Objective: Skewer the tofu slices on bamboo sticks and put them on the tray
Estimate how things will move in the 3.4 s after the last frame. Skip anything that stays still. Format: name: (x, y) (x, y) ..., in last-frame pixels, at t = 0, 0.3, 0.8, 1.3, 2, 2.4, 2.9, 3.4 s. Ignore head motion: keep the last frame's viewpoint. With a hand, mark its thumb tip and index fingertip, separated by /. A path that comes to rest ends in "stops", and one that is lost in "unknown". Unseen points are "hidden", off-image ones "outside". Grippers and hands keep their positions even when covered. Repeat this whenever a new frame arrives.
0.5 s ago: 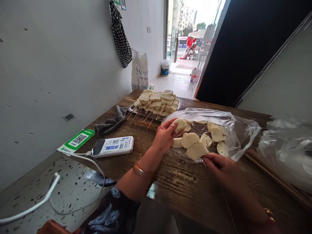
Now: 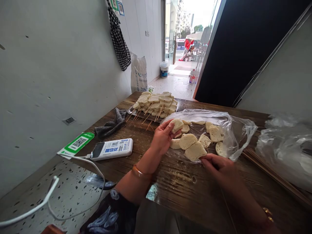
small rounded tofu slice: (177, 125) (178, 125) (179, 126) (179, 127) (183, 129) (184, 129) (185, 129) (180, 129)
left hand: (175, 123)/(175, 121) (177, 124)/(177, 121) (178, 125)/(178, 122) (178, 124)/(178, 122) (183, 128)/(184, 125) (183, 128)/(184, 125) (184, 129)/(184, 124) (180, 126)/(184, 124)

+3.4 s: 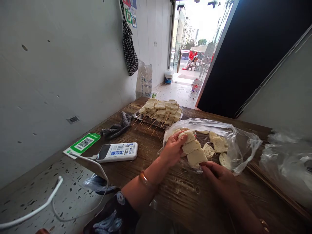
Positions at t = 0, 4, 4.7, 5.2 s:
thin bamboo skewer: hidden (233, 213) (230, 200) (236, 196)
left hand: (189, 135)/(192, 133) (195, 140)/(193, 138) (191, 147)/(194, 139) (192, 151)/(194, 147)

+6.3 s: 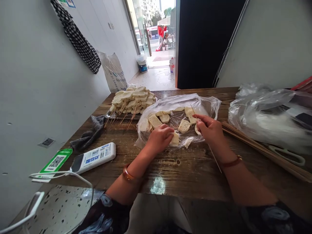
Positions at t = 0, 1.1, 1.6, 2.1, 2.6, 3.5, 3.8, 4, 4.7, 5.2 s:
thin bamboo skewer: (208, 143) (207, 151) (212, 158) (207, 160) hidden hidden hidden hidden hidden hidden
large tofu slice: (155, 122) (156, 124) (165, 114) (169, 120) (172, 125) (163, 120) (162, 119) (163, 119) (165, 119) (172, 123)
left hand: (172, 134)/(175, 133) (154, 123)/(157, 119) (165, 114)/(161, 112) (169, 121)/(167, 114) (177, 130)/(172, 121) (164, 119)/(161, 116) (163, 118)/(161, 115) (163, 119)/(161, 115) (167, 120)/(162, 116) (173, 124)/(169, 120)
right hand: (197, 121)/(193, 116) (194, 126)/(187, 120) (193, 127)/(185, 121) (184, 130)/(179, 127) (184, 131)/(178, 127) (180, 136)/(174, 130) (179, 137)/(173, 131) (179, 137)/(172, 131) (179, 136)/(173, 131) (179, 134)/(175, 134)

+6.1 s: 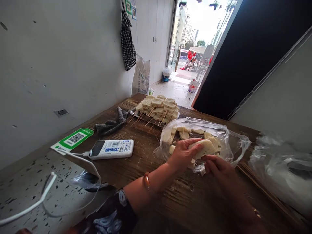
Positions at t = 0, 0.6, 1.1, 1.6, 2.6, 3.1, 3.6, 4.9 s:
large tofu slice: (203, 148) (201, 147) (205, 149) (213, 145) (198, 152) (198, 152) (198, 152) (202, 153)
oblong tofu slice: (193, 157) (193, 157) (193, 157) (191, 154) (188, 133) (190, 134) (194, 136) (195, 140)
left hand: (205, 146)/(206, 142) (202, 142)/(204, 140) (205, 145)/(206, 142) (185, 157)/(188, 152) (187, 130)/(186, 129) (189, 132)/(186, 129) (194, 136)/(189, 131) (196, 138)/(196, 135)
right hand: (205, 159)/(202, 161) (204, 159)/(201, 160) (208, 156)/(204, 161) (219, 152)/(212, 156) (204, 162)/(199, 164) (203, 162)/(199, 164) (203, 160)/(198, 163) (205, 159)/(205, 167)

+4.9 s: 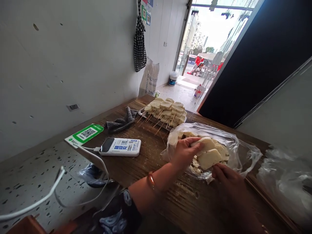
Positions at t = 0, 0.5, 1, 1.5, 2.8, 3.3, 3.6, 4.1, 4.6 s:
large tofu slice: (210, 159) (209, 159) (207, 156) (202, 157) (212, 167) (207, 162) (197, 149) (203, 151) (204, 156)
oblong tofu slice: (206, 145) (206, 147) (206, 145) (205, 145) (212, 153) (208, 150) (194, 138) (199, 141) (199, 145)
left hand: (207, 144)/(205, 140) (209, 145)/(208, 144) (207, 143)/(201, 136) (210, 145)/(207, 144) (217, 155)/(211, 151) (211, 149)/(209, 146) (196, 135)/(194, 133) (200, 137)/(198, 136) (207, 144)/(204, 143)
right hand: (213, 166)/(212, 174) (213, 166)/(212, 173) (212, 164)/(208, 166) (209, 165)/(203, 165) (213, 163)/(214, 158) (217, 162)/(214, 155) (206, 167)/(200, 159) (205, 166)/(198, 162) (206, 164)/(201, 166)

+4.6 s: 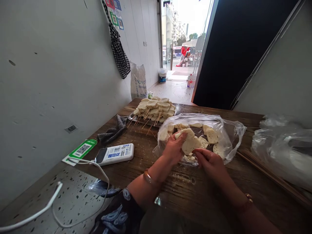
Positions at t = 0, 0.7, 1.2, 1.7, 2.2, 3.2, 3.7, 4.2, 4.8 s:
thin bamboo skewer: hidden (225, 148) (224, 146) (223, 145) (211, 156) (204, 159) (200, 158) stops
large tofu slice: (192, 145) (223, 134) (222, 132) (219, 134) (204, 142) (196, 149) (192, 148) stops
oblong tofu slice: (184, 136) (219, 121) (217, 121) (214, 122) (195, 133) (187, 139) stops
small thick tofu slice: hidden (178, 147) (186, 142) (186, 132) (178, 126) (175, 125) (178, 127) (181, 130) (182, 131)
left hand: (189, 133)/(189, 132) (181, 127)/(181, 128) (185, 146)/(183, 144) (181, 129)/(178, 128) (177, 126)/(177, 126) (173, 124)/(172, 122) (179, 128)/(179, 125) (176, 126)/(179, 125) (184, 131)/(187, 131)
right hand: (195, 152)/(192, 155) (223, 142)/(221, 148) (224, 141)/(219, 146) (221, 142)/(217, 147) (208, 150)/(209, 159) (201, 155)/(200, 162) (197, 153)/(198, 163) stops

